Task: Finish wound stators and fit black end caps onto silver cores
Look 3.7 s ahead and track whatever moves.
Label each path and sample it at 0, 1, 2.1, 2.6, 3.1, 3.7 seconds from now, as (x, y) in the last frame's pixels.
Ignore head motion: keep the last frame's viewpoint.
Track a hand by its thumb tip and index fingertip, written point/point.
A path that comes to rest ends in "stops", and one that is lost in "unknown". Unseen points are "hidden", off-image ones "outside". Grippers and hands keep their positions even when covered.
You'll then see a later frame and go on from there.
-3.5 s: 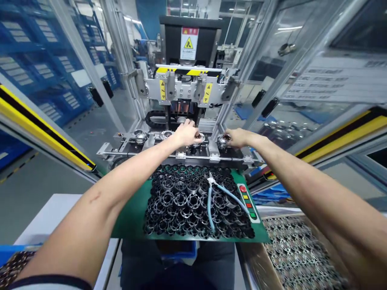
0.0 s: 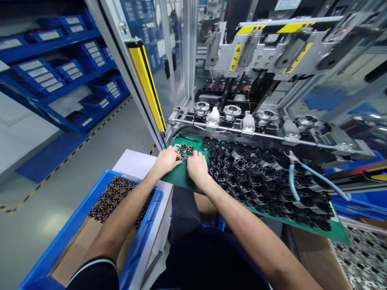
silver core with black caps: hidden (245, 167) hidden (179, 171) (202, 153) (239, 122)
silver core with black caps: hidden (275, 167) outside (369, 240) (362, 235) outside
left hand: (182, 162)/(179, 160) (251, 174)/(248, 172) unknown
right hand: (184, 164)/(188, 160) (271, 176)/(273, 176) (369, 236)/(384, 235) (353, 235)/(363, 235) (355, 234)/(364, 232) (381, 162)/outside

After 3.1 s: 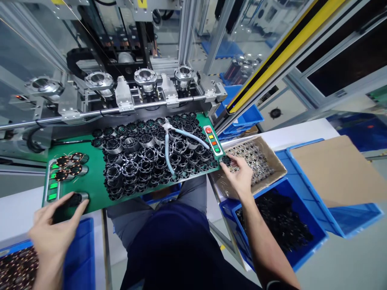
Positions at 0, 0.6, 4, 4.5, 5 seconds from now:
silver core with black caps: (59, 171) (63, 108) (144, 77) stops
silver core with black caps: (226, 160) (218, 94) (182, 74) stops
silver core with black caps: hidden hidden (232, 162) (226, 163) (222, 115)
right hand: (223, 162)/(229, 156) (214, 104)/(217, 90) (227, 164)/(231, 156) (220, 163)/(225, 157) (214, 126)/(223, 109)

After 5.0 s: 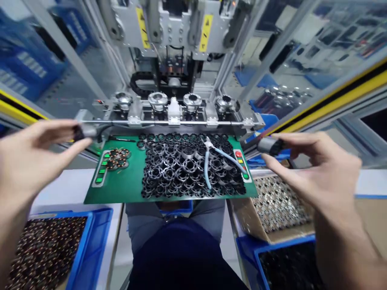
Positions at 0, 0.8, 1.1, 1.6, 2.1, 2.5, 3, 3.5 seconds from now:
silver core with black caps: (86, 131) (109, 89) (107, 89) (110, 92) (108, 98) (100, 96) (101, 95) (103, 94)
silver core with black caps: (270, 146) (162, 95) (161, 94) (161, 96) (159, 98) (157, 100) (156, 101) (158, 98)
left hand: (94, 142)/(80, 120) (124, 98)/(125, 88) (122, 99)/(124, 90) (124, 98)/(125, 90) (125, 104)/(126, 89) (126, 106)/(124, 92) (126, 107)/(125, 94) (126, 107)/(125, 95)
right hand: (262, 155)/(274, 141) (162, 100)/(157, 91) stops

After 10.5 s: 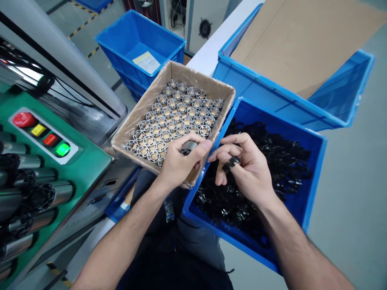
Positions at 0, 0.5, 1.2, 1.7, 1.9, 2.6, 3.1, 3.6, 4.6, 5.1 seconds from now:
silver core: (189, 148) (204, 154) (205, 152) (187, 120) (174, 103) stops
silver core: hidden hidden hidden hidden (191, 145) (206, 156) (207, 156) (207, 158) (205, 147) (207, 154)
black end cap: (230, 164) (219, 156) (215, 152) (184, 122) (174, 102) stops
black end cap: hidden hidden hidden hidden hidden hidden hidden (230, 167) (216, 152) (214, 154)
left hand: (217, 139)/(207, 151) (209, 137)/(212, 148) (218, 150)/(221, 145) (193, 129)/(185, 106) (200, 136)/(195, 131) (210, 141)/(220, 141) (211, 142)/(221, 137) (210, 143)/(223, 138) (211, 132)/(212, 140) (212, 138)/(219, 149)
right hand: (217, 149)/(222, 146) (215, 151)/(217, 146) (215, 151)/(209, 154) (223, 164)/(222, 153) (228, 160)/(224, 158) (218, 155)/(211, 151) (215, 153)/(213, 152) (216, 154)/(212, 157) (220, 149)/(217, 139) (214, 152)/(212, 156)

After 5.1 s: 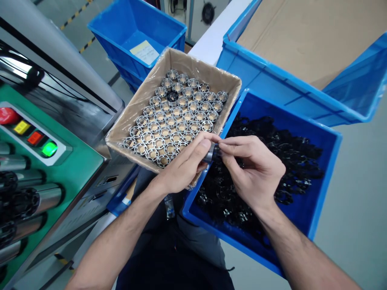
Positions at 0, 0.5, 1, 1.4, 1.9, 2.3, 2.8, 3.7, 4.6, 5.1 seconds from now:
silver core: (209, 152) (190, 107) (194, 86) stops
silver core: hidden hidden hidden (199, 128) (204, 149) (205, 151) (207, 155) (205, 146) (207, 152) (187, 96)
silver core: hidden hidden hidden (200, 148) hidden hidden hidden hidden hidden (187, 139)
black end cap: (216, 152) (193, 108) (194, 84) stops
black end cap: hidden hidden hidden (235, 149) (221, 153) (212, 153) (212, 158) hidden hidden hidden
black end cap: hidden hidden hidden hidden hidden (232, 167) (230, 167) (229, 149) (216, 158) (187, 94)
left hand: (215, 136)/(223, 147) (201, 130)/(199, 103) (174, 154)/(181, 153) (203, 148)/(200, 135) (207, 130)/(213, 148) (206, 136)/(217, 141) (207, 145)/(227, 141) (220, 139)/(220, 140) (220, 140)/(227, 146) (195, 140)/(187, 116)
right hand: (217, 151)/(215, 156) (222, 162)/(226, 144) (231, 162)/(223, 160) (223, 160)/(236, 157) (212, 163)/(220, 145) (204, 164)/(214, 146) (205, 170)/(213, 152) (215, 158)/(230, 153) (206, 165)/(214, 153) (210, 185)/(213, 163)

